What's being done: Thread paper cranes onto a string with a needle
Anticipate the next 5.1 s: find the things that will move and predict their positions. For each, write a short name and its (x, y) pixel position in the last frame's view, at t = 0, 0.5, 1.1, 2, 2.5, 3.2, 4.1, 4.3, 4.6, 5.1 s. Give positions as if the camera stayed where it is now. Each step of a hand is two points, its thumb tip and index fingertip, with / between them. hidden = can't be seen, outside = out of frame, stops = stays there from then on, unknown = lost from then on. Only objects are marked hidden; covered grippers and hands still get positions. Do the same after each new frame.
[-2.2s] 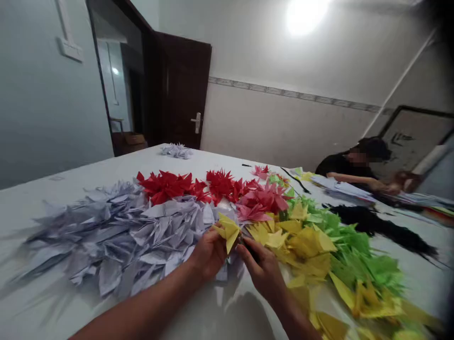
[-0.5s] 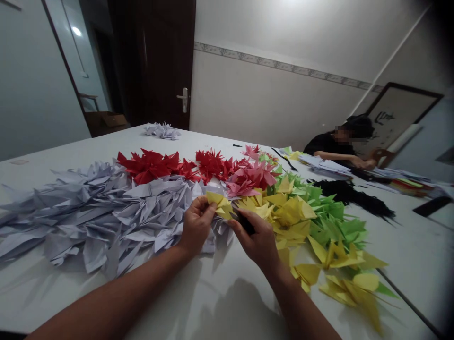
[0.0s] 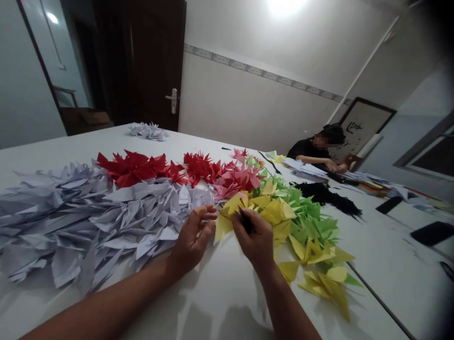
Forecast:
black thread snips: (245, 221) (275, 232) (255, 203) (224, 222) (252, 206) (234, 210) stops
yellow paper crane: (228, 216) (262, 256) hidden hidden hidden hidden hidden hidden hidden hidden
yellow paper crane: hidden hidden (231, 211) (208, 207) (206, 209) (202, 201) (210, 206) (206, 205) (207, 206) (214, 204)
left hand: (212, 223)/(213, 209) (216, 234)/(225, 230) (216, 230)/(211, 203) (202, 208)/(202, 201) (206, 214)/(204, 209) (201, 208)/(200, 208) (205, 220)/(210, 224) (203, 214)/(202, 212) (206, 211)/(202, 210) (211, 220)/(207, 202)
right hand: (236, 218)/(235, 214) (263, 228)/(264, 221) (242, 200)/(244, 197) (212, 220)/(211, 213) (241, 202)/(236, 206) (225, 209)/(225, 202) (211, 213)/(213, 225) (221, 209)/(218, 212) (219, 211)/(220, 202) (219, 211)/(220, 211)

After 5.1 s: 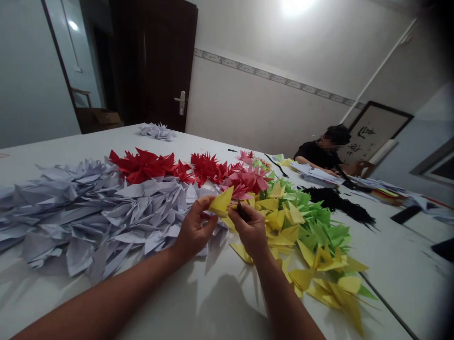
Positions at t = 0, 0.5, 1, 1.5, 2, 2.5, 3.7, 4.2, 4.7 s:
black thread snips: (242, 212) (237, 212) (242, 213) (318, 243) (240, 217) (239, 214) (228, 221) (231, 223) (244, 216)
yellow paper crane: (222, 202) (210, 191) (221, 204) (297, 226) hidden hidden hidden hidden hidden
yellow paper crane: hidden hidden hidden (239, 221) (235, 216) (231, 207) (210, 207) (216, 208) (210, 198)
left hand: (218, 218)/(215, 200) (213, 201)/(208, 201) (223, 219)/(220, 214) (221, 226)/(226, 221) (217, 222)/(224, 221) (215, 217)/(219, 206) (200, 201)/(206, 197) (204, 203)/(211, 199) (204, 196)/(203, 198)
right hand: (228, 209)/(228, 210) (226, 209)/(225, 208) (227, 214)/(228, 212) (300, 235)/(302, 232) (237, 219)/(240, 221) (234, 216)/(231, 216) (219, 222)/(215, 215) (221, 221)/(216, 216) (234, 212)/(233, 204)

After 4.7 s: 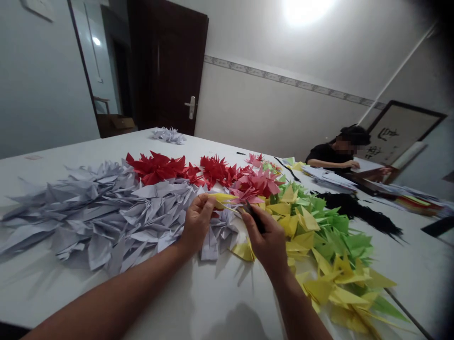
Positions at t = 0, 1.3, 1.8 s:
black thread snips: (255, 218) (276, 215) (314, 251)
yellow paper crane: (222, 199) (257, 212) (257, 222)
left hand: (215, 197)/(214, 199) (232, 224)/(233, 207) (235, 231)/(242, 232)
right hand: (245, 214)/(245, 206) (262, 211)/(263, 211) (291, 241)/(293, 237)

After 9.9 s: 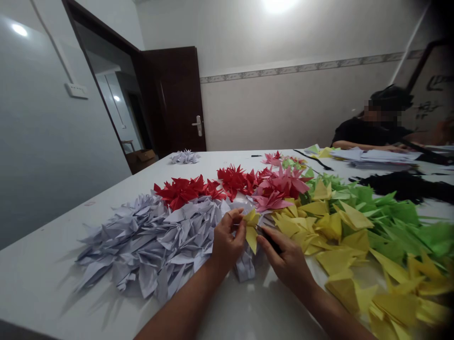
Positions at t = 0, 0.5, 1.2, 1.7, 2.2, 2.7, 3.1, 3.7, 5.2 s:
black thread snips: (270, 241) (271, 240) (270, 242) (282, 246) (354, 246) (360, 222) (364, 205) (282, 228) (273, 236)
yellow paper crane: (251, 228) (257, 233) (247, 217) (261, 225) (345, 285) hidden hidden hidden hidden
yellow paper crane: hidden hidden hidden hidden hidden (348, 219) (325, 202) (251, 213) (254, 224)
left hand: (245, 223)/(244, 212) (252, 227)/(249, 215) (246, 220)/(234, 206) (257, 228)/(249, 211) (253, 230)/(257, 225) (253, 233)/(261, 231) (256, 236)/(263, 231) (248, 222)/(243, 216) (252, 228)/(248, 223)
right hand: (260, 237)/(256, 227) (263, 238)/(256, 230) (261, 239)/(255, 232) (269, 243)/(266, 238) (333, 241)/(331, 236) (354, 212)/(366, 219) (333, 205)/(339, 209) (269, 225)/(265, 220) (261, 234)/(257, 238)

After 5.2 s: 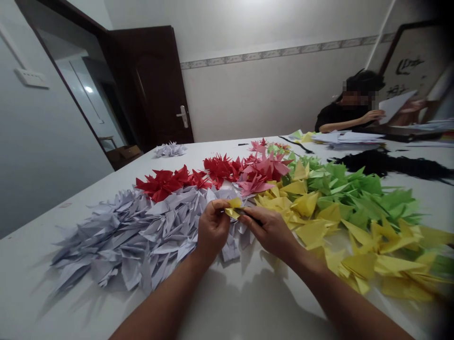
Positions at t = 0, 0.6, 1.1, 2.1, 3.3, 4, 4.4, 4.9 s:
black thread snips: (252, 217) (250, 219) (259, 211) (317, 186) (257, 219) stops
yellow paper crane: (233, 208) (221, 192) (222, 192) (286, 281) stops
yellow paper crane: hidden hidden hidden (301, 185) (239, 205) (241, 207) (242, 209) (224, 193)
left hand: (232, 211)/(228, 207) (226, 200)/(222, 198) (229, 202)/(223, 200) (260, 238)/(262, 229) (228, 205)/(230, 201) (233, 205)/(233, 200) (235, 207)/(234, 202) (222, 202)/(219, 200)
right hand: (241, 216)/(238, 220) (239, 217)/(236, 221) (247, 210)/(246, 206) (304, 190)/(305, 188) (246, 219)/(239, 215) (247, 218)/(244, 218) (247, 218)/(243, 218) (247, 217)/(242, 211)

